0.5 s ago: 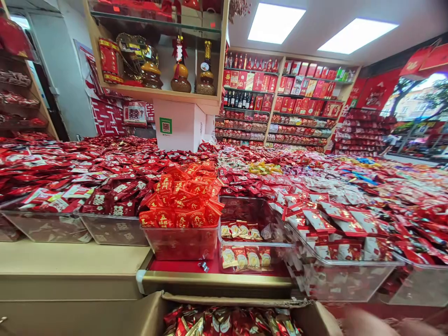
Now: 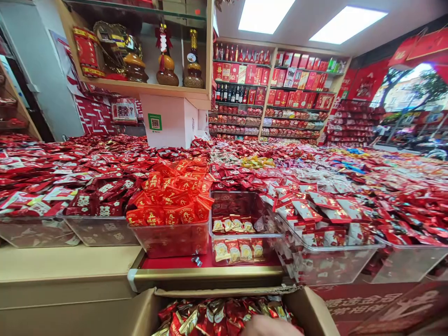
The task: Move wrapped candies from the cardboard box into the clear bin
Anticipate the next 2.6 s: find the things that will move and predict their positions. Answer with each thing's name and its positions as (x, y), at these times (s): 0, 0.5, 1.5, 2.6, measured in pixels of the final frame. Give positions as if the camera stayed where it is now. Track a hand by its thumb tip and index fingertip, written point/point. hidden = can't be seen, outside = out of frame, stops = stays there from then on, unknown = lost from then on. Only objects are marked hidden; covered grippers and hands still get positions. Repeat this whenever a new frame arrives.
red and gold wrapped candy: hidden outside outside (225, 323)

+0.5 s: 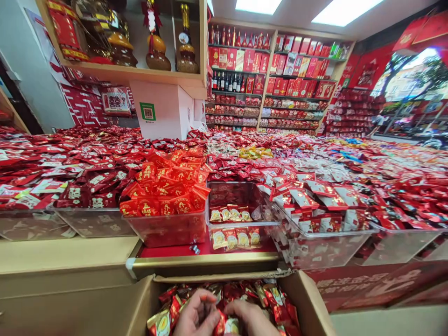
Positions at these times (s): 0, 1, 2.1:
red and gold wrapped candy: (227, 324) (223, 318) (221, 304)
left hand: (217, 307)/(215, 301) (223, 311)/(224, 326) (227, 307)/(225, 295)
right hand: outside/(220, 322) (225, 323)/(229, 322) (231, 297)/(235, 302)

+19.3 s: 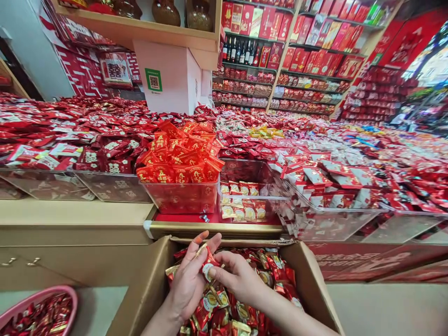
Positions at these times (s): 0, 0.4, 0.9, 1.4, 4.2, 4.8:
red and gold wrapped candy: (209, 264) (216, 253) (210, 251) (215, 254) (245, 159) hidden
left hand: (203, 245)/(206, 233) (210, 248)/(212, 245) (212, 248)/(205, 233) (208, 249)/(208, 235) unknown
right hand: (210, 269)/(209, 268) (218, 262)/(219, 260) (219, 267)/(217, 260) (219, 264)/(223, 255) (246, 169)/(251, 163) (229, 240)/(232, 256)

